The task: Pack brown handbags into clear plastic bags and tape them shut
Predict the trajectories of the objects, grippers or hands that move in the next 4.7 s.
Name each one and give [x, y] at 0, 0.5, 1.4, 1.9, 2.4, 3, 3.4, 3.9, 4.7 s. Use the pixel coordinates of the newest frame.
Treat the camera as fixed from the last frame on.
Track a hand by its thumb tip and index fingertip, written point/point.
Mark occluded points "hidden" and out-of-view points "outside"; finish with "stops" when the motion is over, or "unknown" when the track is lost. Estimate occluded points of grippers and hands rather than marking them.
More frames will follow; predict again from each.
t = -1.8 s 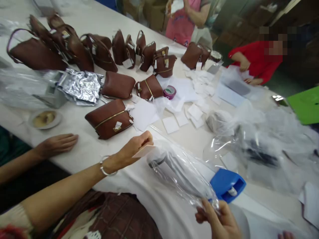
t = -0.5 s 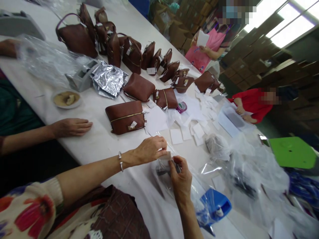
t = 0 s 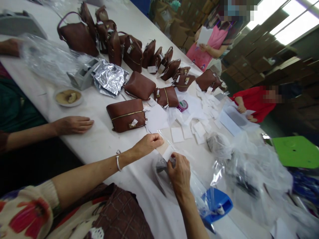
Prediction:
clear plastic bag with a paper-wrapped handbag: [175, 178] [176, 180] [182, 180] [187, 180] [188, 180] [190, 182] [191, 183] [186, 178] [178, 189]
small tan and white label card: [168, 153] [165, 157] [177, 157] [182, 155] [180, 163] [180, 166] [180, 173] hidden hidden
left hand: [164, 142]/[160, 146] [161, 146]/[159, 153] [159, 158]/[168, 150] [170, 162]/[169, 164] [174, 158]/[171, 159] [176, 157]/[174, 159] [178, 154]/[176, 156] [181, 157]/[178, 158] [160, 161]/[162, 158]
right hand: [172, 160]/[172, 157] [176, 160]/[177, 155] [186, 152]/[184, 153] [188, 151]/[188, 152] [184, 157]/[184, 157] [185, 158]/[184, 158] [182, 163]/[180, 163] unknown

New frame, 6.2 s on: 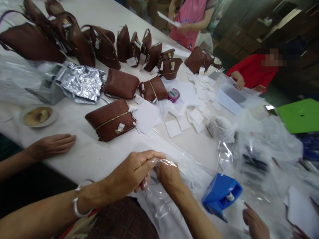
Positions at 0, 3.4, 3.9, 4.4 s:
clear plastic bag with a paper-wrapped handbag: [167, 199] [173, 181] [171, 183] [170, 184]
left hand: [156, 158]/[162, 157] [150, 178]/[160, 175] [142, 161]/[152, 138] [151, 163]/[153, 156]
right hand: [156, 163]/[154, 163] [176, 204]/[168, 190] unknown

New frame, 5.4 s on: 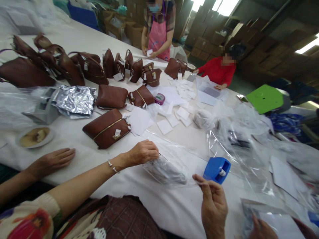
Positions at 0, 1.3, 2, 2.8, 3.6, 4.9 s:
clear plastic bag with a paper-wrapped handbag: [167, 167] [166, 158] [164, 155] stops
left hand: [158, 158]/[158, 159] [162, 122]/[160, 127] [144, 156]/[142, 160] [145, 148]/[144, 150] [159, 160]/[163, 149] [160, 153]/[158, 154]

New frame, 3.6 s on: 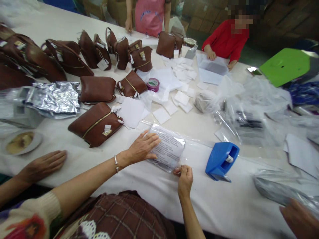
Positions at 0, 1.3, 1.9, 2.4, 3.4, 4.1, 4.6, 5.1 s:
strip of clear tape: hidden hidden hidden hidden [225, 179] [176, 160] [166, 150] hidden
left hand: [155, 154]/[158, 142] [156, 146]/[153, 147] [157, 144]/[154, 145] [157, 142]/[156, 143] stops
right hand: [183, 165]/[182, 168] [173, 161]/[172, 164] [184, 158]/[181, 162] [201, 162]/[202, 158] [226, 173]/[226, 171] [178, 163]/[179, 167] [166, 153]/[167, 152] [166, 140]/[172, 122]

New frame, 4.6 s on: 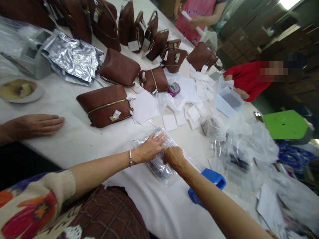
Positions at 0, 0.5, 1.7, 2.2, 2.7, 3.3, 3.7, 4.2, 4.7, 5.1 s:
clear plastic bag with a paper-wrapped handbag: [159, 158] [162, 156] [161, 151] [161, 153] [160, 155] [157, 156] [158, 156] [160, 156] [153, 148] [159, 155]
strip of clear tape: hidden hidden hidden [208, 209] [185, 185] [148, 141] [150, 138] hidden hidden hidden
left hand: [161, 149]/[162, 148] [159, 148]/[160, 148] [153, 140]/[151, 138] [153, 139]/[152, 134] [153, 143]/[149, 136] [151, 141]/[148, 139] [149, 140]/[149, 139] [152, 144]/[149, 139] [151, 146]/[149, 139] [153, 133]/[149, 132]
right hand: [163, 161]/[165, 161] [170, 150]/[183, 136] [210, 194]/[207, 196] [212, 208]/[209, 212] [191, 190]/[189, 192] [154, 151]/[148, 144] [155, 145]/[152, 136] [159, 133]/[163, 129] [157, 141]/[155, 136] [170, 131]/[170, 127]

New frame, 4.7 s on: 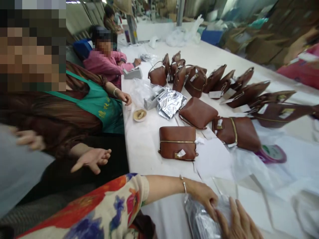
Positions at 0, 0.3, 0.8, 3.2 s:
clear plastic bag with a paper-wrapped handbag: [212, 226] outside outside outside
left hand: [210, 220]/[208, 204] [217, 201]/[210, 193] [265, 223]/[242, 218] unknown
right hand: [223, 220]/[218, 206] [255, 224]/[252, 211] outside outside

